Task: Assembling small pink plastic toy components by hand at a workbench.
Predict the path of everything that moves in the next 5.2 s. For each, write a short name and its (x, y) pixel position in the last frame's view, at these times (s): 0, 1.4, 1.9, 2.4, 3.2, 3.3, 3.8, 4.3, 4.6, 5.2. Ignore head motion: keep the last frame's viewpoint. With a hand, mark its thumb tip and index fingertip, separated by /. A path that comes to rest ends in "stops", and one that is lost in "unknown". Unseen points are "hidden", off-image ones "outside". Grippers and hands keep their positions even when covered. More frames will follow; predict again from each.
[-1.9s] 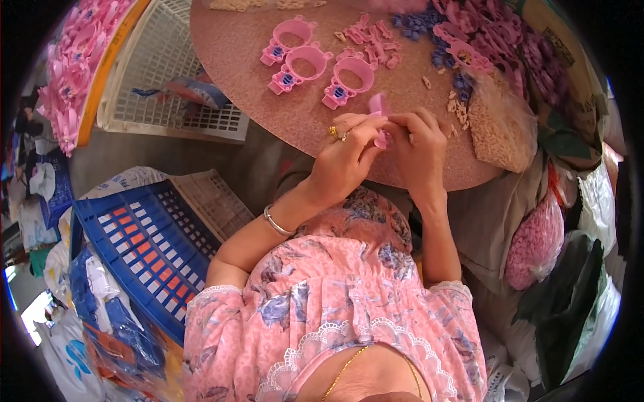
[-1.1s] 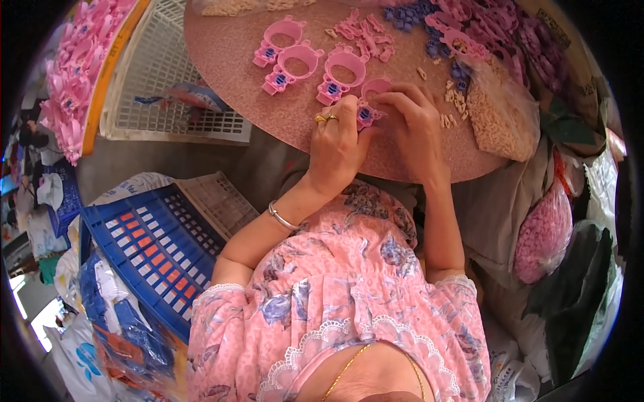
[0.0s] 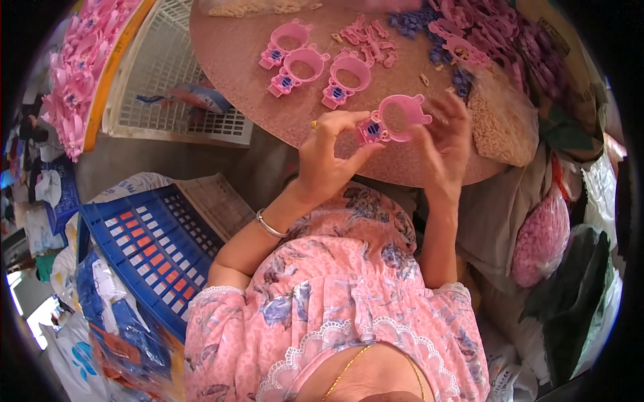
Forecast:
pink ring-shaped toy body with blue insert: (394, 119) (377, 114) (376, 105) (383, 108) (385, 110) (384, 108) (378, 128) (375, 112) (381, 113) (391, 124)
small pink toy arm piece: hidden (411, 58) (425, 123) (385, 139) (389, 130) (388, 128) (384, 146) (382, 129) hidden hidden
small pink toy arm piece: hidden hidden hidden hidden hidden hidden hidden (420, 77) (392, 135) (392, 140)
left hand: (379, 148)/(359, 122) (363, 146)/(376, 119) (352, 114)/(365, 109) (357, 115)/(367, 101) (372, 124)/(367, 106) (371, 121)/(366, 103) (365, 136)/(361, 121) (353, 120)/(361, 108) (364, 120)/(368, 103) (371, 136)/(374, 115)
right hand: (415, 122)/(447, 93) (414, 67)/(411, 61) (422, 132)/(419, 122) (388, 143)/(387, 138) (387, 130)/(409, 120) (385, 128)/(411, 116) (390, 64)/(389, 53) (410, 82)/(413, 74) (395, 141)/(394, 127) (396, 142)/(394, 133)

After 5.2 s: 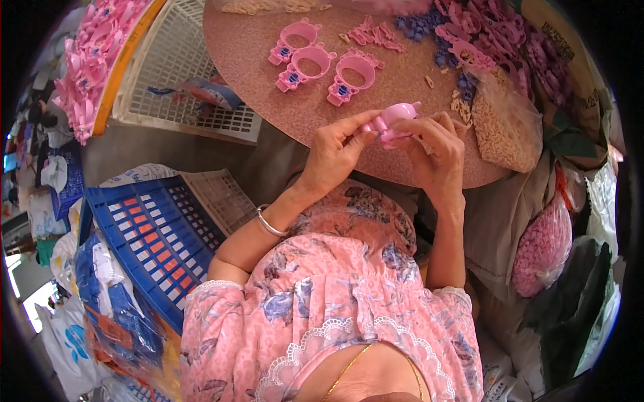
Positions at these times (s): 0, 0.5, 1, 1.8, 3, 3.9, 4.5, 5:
pink ring-shaped toy body with blue insert: (393, 121) (388, 115) (386, 108) (382, 127) (174, 19) outside hidden hidden
left hand: (374, 132)/(378, 111) (368, 118)/(375, 109) (373, 130)/(378, 111) (366, 151)/(371, 120) (181, 40)/(156, 40) outside outside (239, 8)/outside
right hand: (398, 138)/(396, 129) (410, 118)/(423, 97) (407, 99)/(445, 76) (413, 130)/(425, 103) (432, 129)/(435, 111) (426, 122)/(432, 114) (420, 128)/(425, 124) (421, 132)/(427, 119)

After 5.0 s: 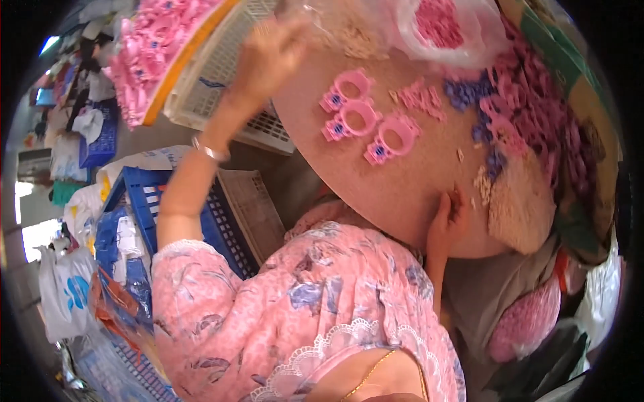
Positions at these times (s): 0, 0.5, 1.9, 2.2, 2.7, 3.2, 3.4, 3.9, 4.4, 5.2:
pink ring-shaped toy body with blue insert: (392, 139) (395, 138) (412, 172) (416, 181) (420, 187) (427, 190) (427, 191) (424, 194) (416, 189) (407, 177)
left hand: (305, 45)/(301, 25) (385, 173)/(388, 147) (394, 186)/(390, 173) (398, 193)/(395, 181) (400, 199)/(398, 193) (404, 203)/(400, 199) (404, 202)/(402, 195) (401, 203)/(399, 197) (397, 206)/(398, 201) (393, 189)/(391, 172)
right hand: (443, 197)/(452, 185) (443, 197)/(444, 184) (417, 187)/(420, 182) (418, 198)/(419, 194) (411, 205)/(416, 203) (421, 205)/(425, 201) (422, 208)/(421, 201) (418, 209)/(437, 204) (421, 194)/(435, 191) (412, 100)/(411, 94)

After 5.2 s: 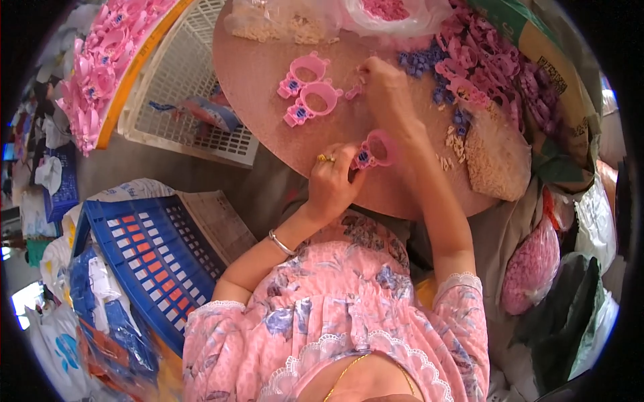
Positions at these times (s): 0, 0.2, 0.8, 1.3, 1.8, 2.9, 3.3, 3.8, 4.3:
pink ring-shaped toy body with blue insert: (375, 150) (377, 149) (385, 167) (385, 179) (381, 162) (383, 166) (383, 167) (380, 167) (376, 184)
tiny beige plastic peg: hidden (378, 103) (377, 160) hidden hidden hidden hidden hidden hidden
left hand: (363, 166)/(358, 148) (362, 165)/(357, 147) (370, 178)/(362, 154) (370, 184)/(368, 160) (364, 177)/(353, 151) (369, 182)/(361, 155) (370, 185)/(369, 162) (368, 185)/(354, 156) (369, 194)/(359, 167)
right hand: (364, 76)/(361, 71) (385, 101)/(382, 100) (397, 166)/(391, 159) (400, 176)/(391, 169) (420, 154)/(417, 132) (406, 167)/(401, 163) (390, 173)/(383, 167) (405, 161)/(412, 149) (389, 185)/(380, 173)

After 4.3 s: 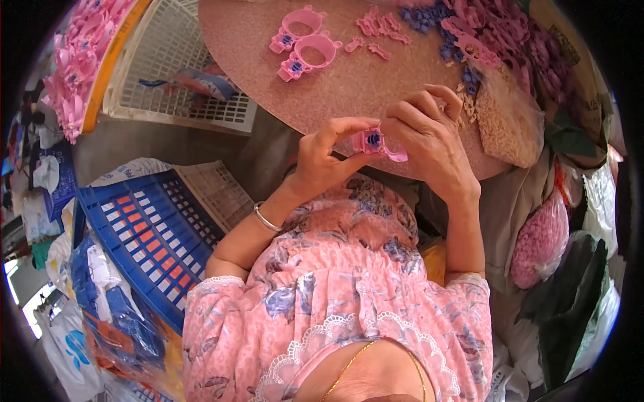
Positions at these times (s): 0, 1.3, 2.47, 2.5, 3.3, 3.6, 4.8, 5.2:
pink ring-shaped toy body with blue insert: (383, 142) (347, 48) (393, 36) (394, 36) (405, 50) (367, 48) (390, 45) (386, 54)
small pink toy arm piece: (379, 51) (379, 51) (418, 63) (417, 64) (415, 70) (379, 64) hidden hidden
left hand: (376, 153)/(365, 123) (335, 69)/(337, 54) (367, 34)/(378, 40) (370, 34)/(381, 41) (393, 58)/(389, 45) (355, 54)/(353, 48) (375, 55)/(370, 50) (369, 56)/(372, 58)
right hand: (398, 142)/(388, 128) (394, 71)/(397, 53) (416, 72)/(413, 60) (414, 74)/(412, 62) (409, 76)/(425, 67) (406, 61)/(413, 49) (401, 63)/(403, 50) (406, 43)/(428, 19)

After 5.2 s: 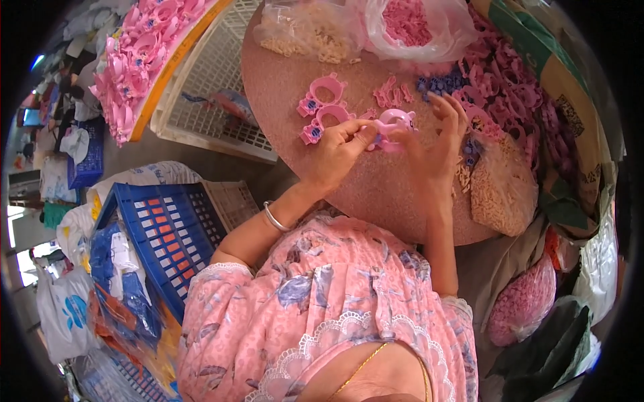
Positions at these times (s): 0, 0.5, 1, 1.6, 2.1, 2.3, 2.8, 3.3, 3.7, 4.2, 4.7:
pink ring-shaped toy body with blue insert: (390, 129) (366, 142) (140, 9) (96, 46) (117, 45) (125, 45) hidden hidden hidden hidden hidden
pink ring-shaped toy body with blue insert: (327, 121) (327, 121) (327, 121) (327, 121) (327, 121) (327, 121) (327, 121) (327, 121) (327, 122) (352, 144) (358, 148)
left hand: (376, 129)/(380, 128) (369, 138)/(378, 135) (131, 27)/(139, 22) (97, 53)/(94, 53) (115, 55)/(113, 50) (119, 59)/(117, 53) (98, 64)/(100, 57) (212, 71)/(236, 53) (334, 145)/(324, 124) (349, 166)/(341, 142) (352, 169)/(345, 146)
right hand: (408, 121)/(433, 98) (370, 110)/(366, 69) (426, 127)/(437, 101) (412, 140)/(421, 117) (408, 133)/(420, 112) (414, 143)/(427, 124) (426, 180)/(434, 166) (433, 179)/(435, 173) (432, 181)/(435, 174) (456, 164)/(459, 159) (457, 147)/(456, 136)

